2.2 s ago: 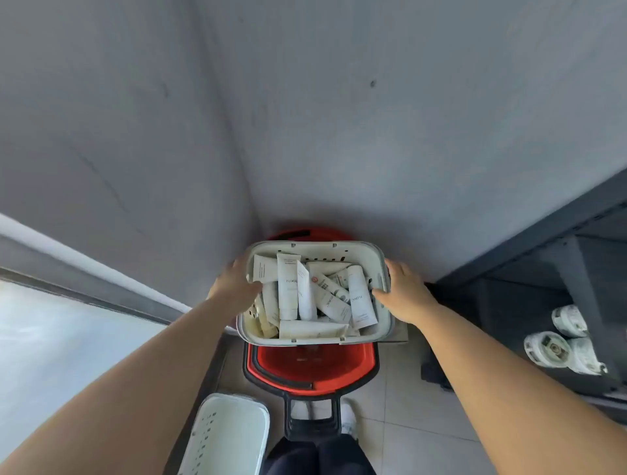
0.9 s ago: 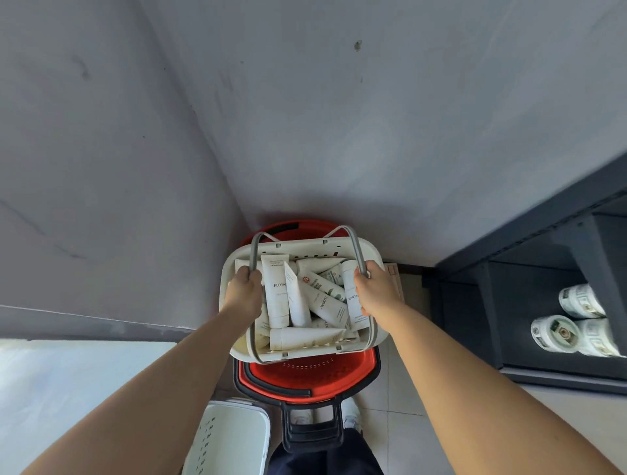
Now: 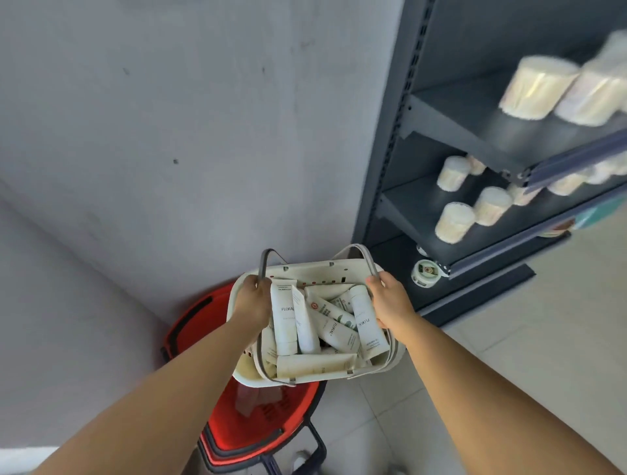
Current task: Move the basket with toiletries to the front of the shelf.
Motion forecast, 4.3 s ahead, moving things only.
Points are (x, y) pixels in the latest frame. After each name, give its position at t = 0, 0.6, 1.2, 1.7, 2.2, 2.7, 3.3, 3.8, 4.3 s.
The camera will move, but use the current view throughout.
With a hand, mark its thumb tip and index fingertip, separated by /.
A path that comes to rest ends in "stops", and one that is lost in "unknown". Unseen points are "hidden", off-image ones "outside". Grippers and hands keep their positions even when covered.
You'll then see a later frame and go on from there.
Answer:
cream plastic basket with gray handles: (315, 321) (518, 383) outside outside outside outside outside outside outside
left hand: (265, 279)/(271, 285) (469, 299)/(461, 291) outside outside outside outside outside outside outside
right hand: (373, 277)/(367, 287) (621, 349)/(605, 359) outside outside outside outside outside outside outside

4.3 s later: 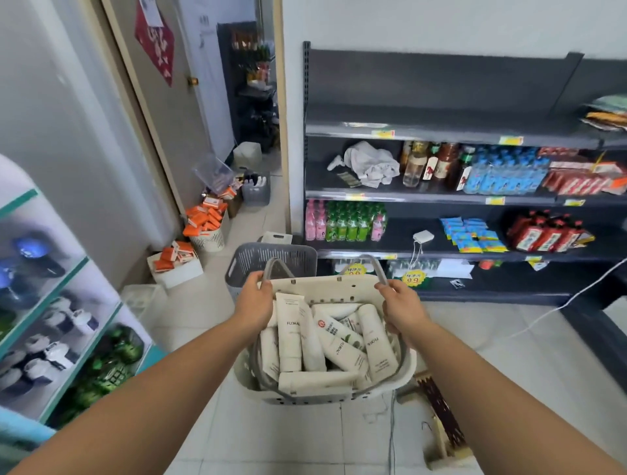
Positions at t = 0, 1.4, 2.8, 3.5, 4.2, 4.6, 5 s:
cream plastic basket with gray handles: (324, 339) (289, 204) (292, 200) (284, 209) (281, 219) (281, 225) (282, 217)
left hand: (267, 279)/(269, 276) (239, 200)/(236, 201) (249, 212)/(243, 216) (244, 227)/(238, 232) (246, 247)/(240, 252) (248, 253)/(239, 262) (250, 251)/(237, 251)
right hand: (382, 286)/(375, 289) (298, 173)/(297, 177) (278, 180)/(276, 183) (273, 190)/(272, 195) (279, 197)/(279, 202) (284, 205)/(280, 207) (281, 198)/(278, 196)

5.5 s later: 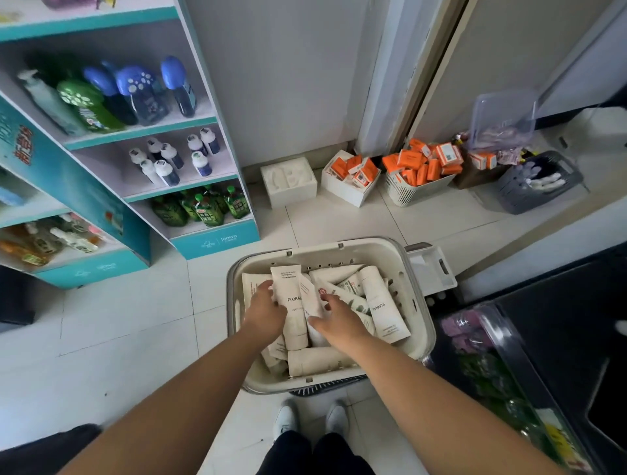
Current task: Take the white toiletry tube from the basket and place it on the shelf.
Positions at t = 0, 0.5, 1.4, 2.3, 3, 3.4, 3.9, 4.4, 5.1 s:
white FLORAL tube: (290, 305) (293, 307) (431, 314) hidden outside outside outside outside outside
white FLORAL tube: (312, 305) (320, 310) (466, 341) hidden outside outside outside outside outside
left hand: (279, 307)/(271, 281) (296, 314)/(283, 296) (415, 328)/(428, 303) unknown
right hand: (308, 315)/(321, 293) (325, 315)/(323, 308) (487, 339)/(479, 328) unknown

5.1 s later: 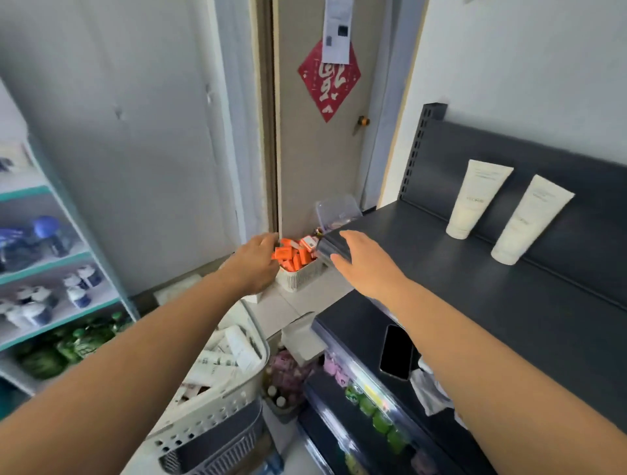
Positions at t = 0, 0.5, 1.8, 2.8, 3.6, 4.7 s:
white FLORAL tube: (206, 370) (206, 370) (144, 367) (141, 347) (261, 262) (426, 234)
white FLORAL tube: hidden (184, 367) (193, 380) (188, 341) (285, 263) (464, 243)
left hand: (275, 256)/(275, 232) (172, 304)/(173, 277) (124, 387)/(126, 355) (138, 336)/(138, 329) (264, 242)/(266, 231) (432, 253)/(437, 217)
right hand: (332, 253)/(342, 228) (221, 281)/(227, 262) (207, 396)/(221, 371) (199, 337)/(200, 327) (303, 237)/(304, 231) (450, 250)/(474, 225)

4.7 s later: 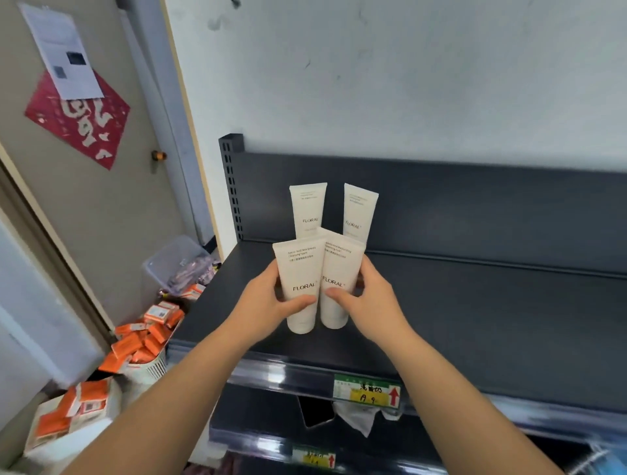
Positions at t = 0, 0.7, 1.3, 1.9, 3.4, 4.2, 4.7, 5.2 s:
white FLORAL tube: (300, 284) (308, 234) (312, 220) stops
white FLORAL tube: (339, 279) (355, 239) (357, 228) stops
left hand: (314, 298)/(301, 260) (317, 243)/(306, 227) (302, 289)/(284, 265) (183, 357)/(163, 319) outside outside outside outside
right hand: (328, 289)/(337, 255) (349, 247)/(360, 233) (348, 297)/(361, 286) (258, 324)/(256, 287) outside outside outside outside

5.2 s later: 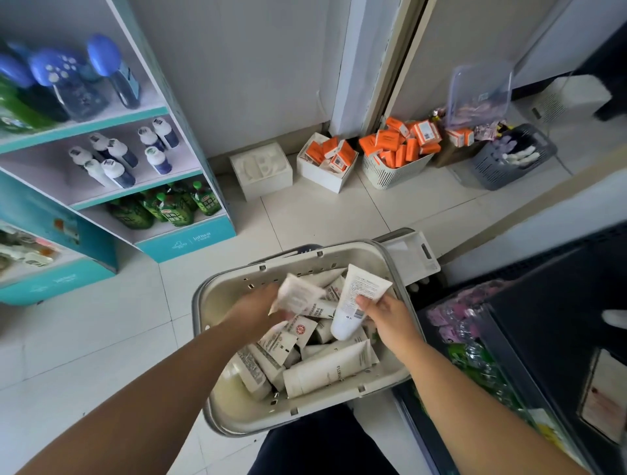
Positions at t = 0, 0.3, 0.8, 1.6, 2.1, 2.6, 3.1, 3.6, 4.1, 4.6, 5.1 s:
white FLORAL tube: (294, 297) (302, 290) (319, 278) outside hidden outside outside outside outside outside hidden
white FLORAL tube: (357, 301) (345, 301) (360, 288) outside outside outside outside outside outside outside hidden
left hand: (291, 312)/(286, 290) (305, 282)/(296, 274) (321, 276)/(332, 278) outside outside outside outside outside outside (419, 304)/(434, 221) (285, 296)/(290, 245)
right hand: (355, 299)/(355, 292) (350, 286)/(344, 288) (371, 269)/(363, 268) outside unknown

